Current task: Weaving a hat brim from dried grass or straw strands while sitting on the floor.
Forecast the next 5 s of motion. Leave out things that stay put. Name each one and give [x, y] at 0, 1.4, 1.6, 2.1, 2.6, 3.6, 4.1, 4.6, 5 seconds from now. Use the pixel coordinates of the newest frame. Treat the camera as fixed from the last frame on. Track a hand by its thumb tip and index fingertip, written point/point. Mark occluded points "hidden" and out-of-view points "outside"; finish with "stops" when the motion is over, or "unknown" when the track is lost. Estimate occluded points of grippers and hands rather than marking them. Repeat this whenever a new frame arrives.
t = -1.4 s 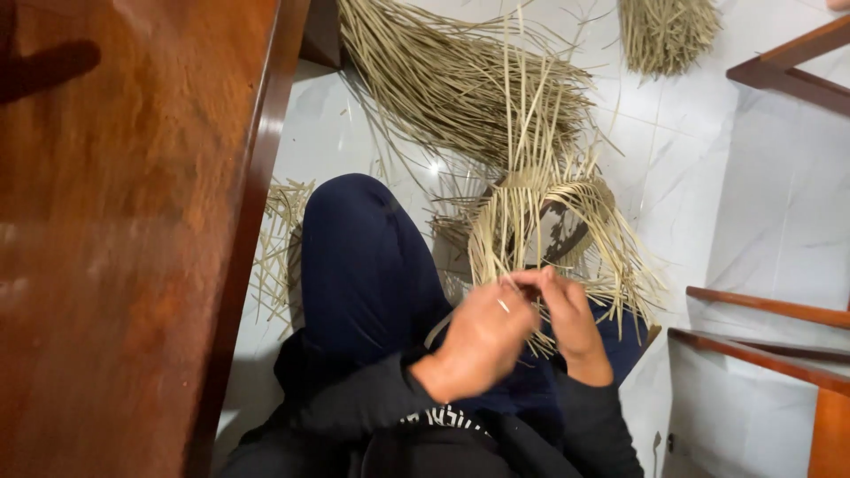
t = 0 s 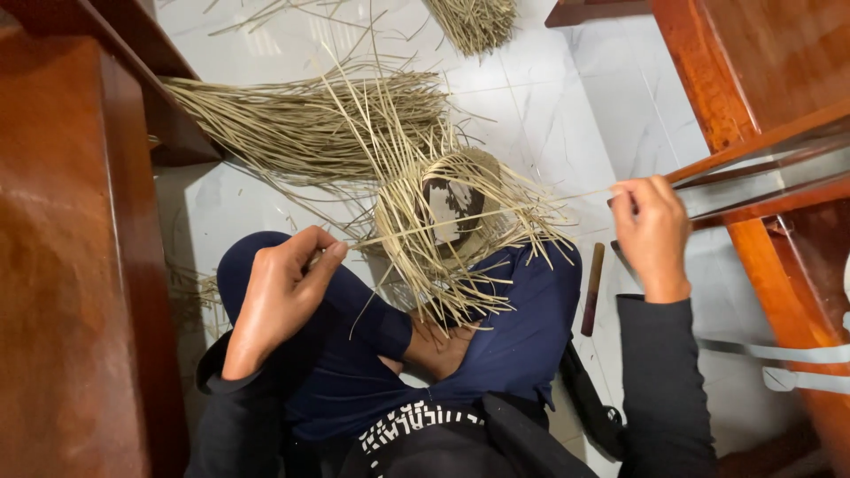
single straw strand: [478, 216] [366, 231] [363, 245] [433, 285] [237, 273] [432, 271] [340, 247] [376, 257] [407, 266]
left hand: [339, 248]/[340, 262] [277, 247]/[284, 272] [325, 261]/[327, 279] [399, 302]/[391, 320] [227, 308]/[259, 303] [428, 275]/[426, 281] [201, 301]/[218, 304] [295, 259]/[255, 265] [493, 285]/[488, 265]
right hand: [620, 190]/[620, 193] [555, 193]/[550, 197] [542, 197]/[539, 199] [562, 179]/[558, 179] [334, 275]/[314, 259] [438, 254]/[448, 260] [521, 192]/[521, 201] [521, 207]/[497, 216] [470, 260]/[464, 251]

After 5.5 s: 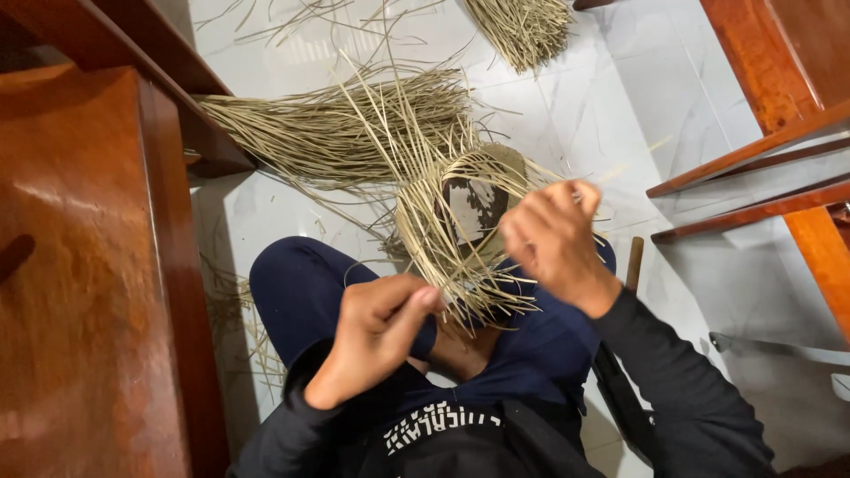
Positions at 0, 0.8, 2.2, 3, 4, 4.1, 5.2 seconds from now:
single straw strand: [458, 276] [365, 194] [397, 191] [401, 190] [387, 191] [394, 197] [403, 241]
partly woven straw hat: [466, 210] [466, 210] [445, 212] [449, 218] [435, 217] stops
left hand: [433, 293]/[439, 308] [382, 206]/[389, 201] [388, 201]/[388, 197] [395, 192]/[396, 188] stops
right hand: [508, 230]/[516, 235] [483, 271]/[462, 270] [412, 188]/[414, 185] [412, 184]/[415, 184] [383, 194]/[390, 184] [386, 195]/[389, 196] [390, 188]/[402, 181]

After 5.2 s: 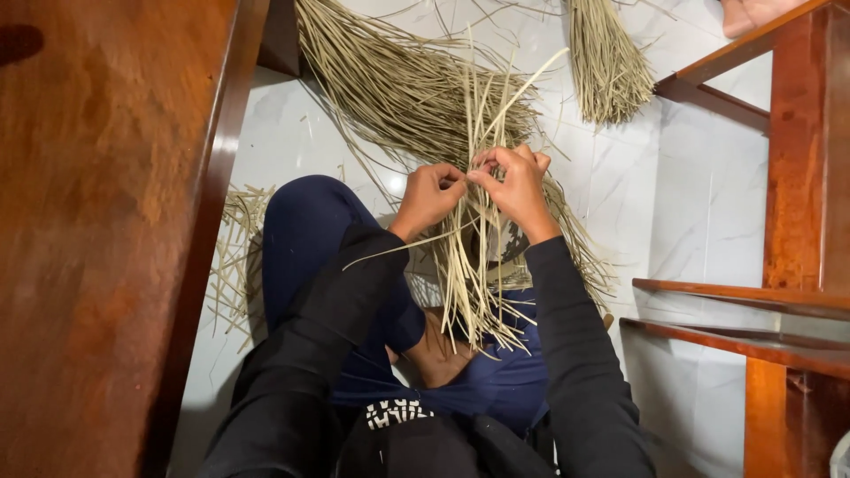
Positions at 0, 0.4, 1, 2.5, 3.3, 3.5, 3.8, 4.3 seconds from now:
single straw strand: [452, 231] [445, 240] [444, 239] [449, 251] hidden hidden hidden hidden
left hand: [466, 183]/[468, 182] [466, 181]/[472, 178] [468, 182]/[470, 181] [473, 179]/[472, 180] [476, 175]/[470, 184] [498, 169]/[470, 188] [495, 191]/[479, 191] [476, 180]/[465, 183]
right hand: [466, 174]/[481, 173] [466, 177]/[479, 173] [468, 176]/[476, 175] [485, 231]/[484, 238] [490, 313]/[497, 325] [531, 288]/[525, 299] [499, 233]/[500, 210] [434, 180]/[430, 183]

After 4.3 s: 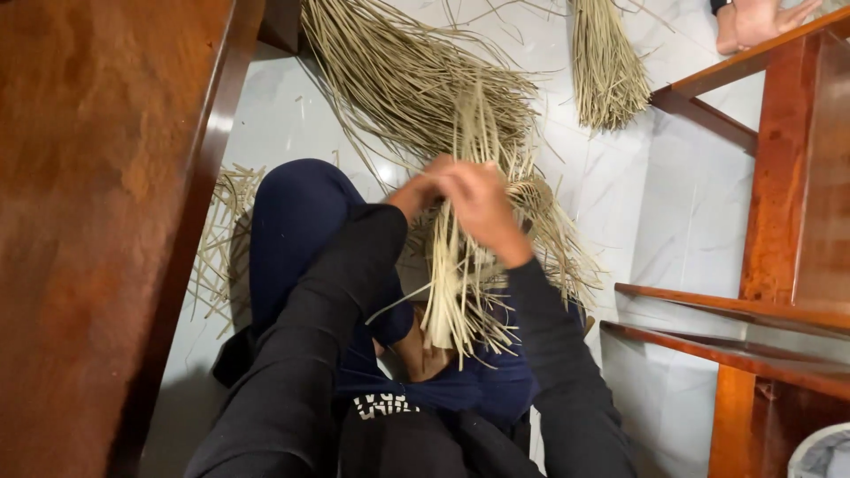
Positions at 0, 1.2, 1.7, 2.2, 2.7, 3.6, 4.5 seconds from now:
partly woven straw hat: [478, 232] [498, 225] [490, 226] [492, 219] [486, 226] [486, 237] [483, 234]
left hand: [475, 179]/[463, 180] [460, 187]/[455, 189] stops
right hand: [440, 176]/[436, 179] [651, 275]/[672, 268] [491, 205]/[498, 201] [556, 214]/[576, 204] [469, 166]/[494, 164] [459, 191]/[463, 189] [467, 177]/[469, 175]

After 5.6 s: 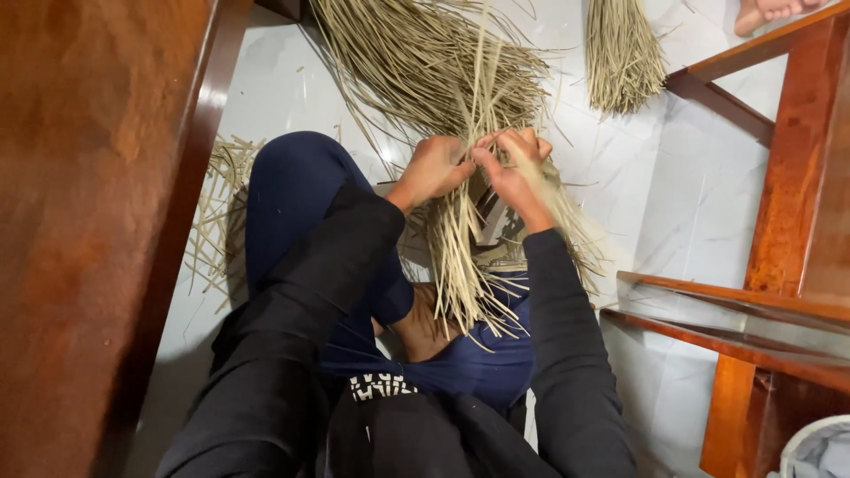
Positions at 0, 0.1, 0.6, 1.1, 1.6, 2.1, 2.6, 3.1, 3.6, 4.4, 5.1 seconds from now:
left hand: [475, 165]/[465, 166] [471, 162]/[464, 165] [470, 160]/[465, 165] [471, 158]/[469, 162] [474, 159]/[470, 164] [481, 159]/[462, 170] [482, 159]/[473, 166] [487, 158]/[465, 167] [483, 167]/[483, 162] [495, 158]/[475, 170] [497, 161]/[481, 171]
right hand: [471, 151]/[481, 151] [475, 149]/[480, 146] [478, 172]/[481, 169] [475, 166]/[484, 170] [480, 164]/[489, 165] [489, 162]/[493, 162] [487, 151]/[501, 155] [489, 172]/[496, 170] [486, 156]/[503, 155] [496, 176]/[509, 175] [503, 162]/[514, 161]

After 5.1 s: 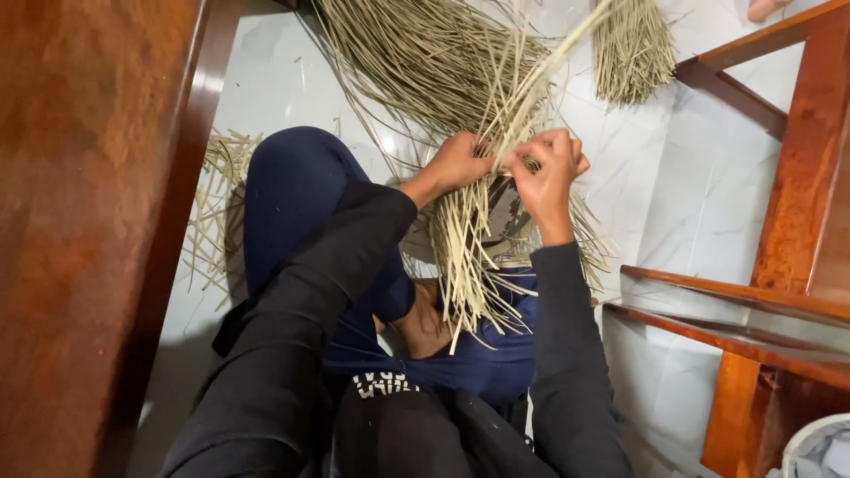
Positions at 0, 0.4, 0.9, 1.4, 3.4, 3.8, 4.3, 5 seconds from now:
partly woven straw hat: [494, 208] [495, 212] [493, 208] [493, 212] [522, 196] [506, 210] stops
small metal clip: hidden hidden hidden hidden hidden [470, 117] [484, 126] [508, 142]
left hand: [500, 160]/[483, 170] [500, 159]/[476, 166] [501, 160]/[478, 165] [501, 160]/[486, 169] [518, 164]/[489, 166] [517, 165]/[504, 157] [494, 160]/[483, 155] [457, 150]/[454, 145]
right hand: [506, 161]/[518, 160] [511, 178]/[520, 174] [504, 151]/[518, 156] [503, 183]/[524, 189] [648, 58]/[643, 63] [505, 168]/[513, 169] [483, 150]/[478, 146] [513, 152]/[505, 132]

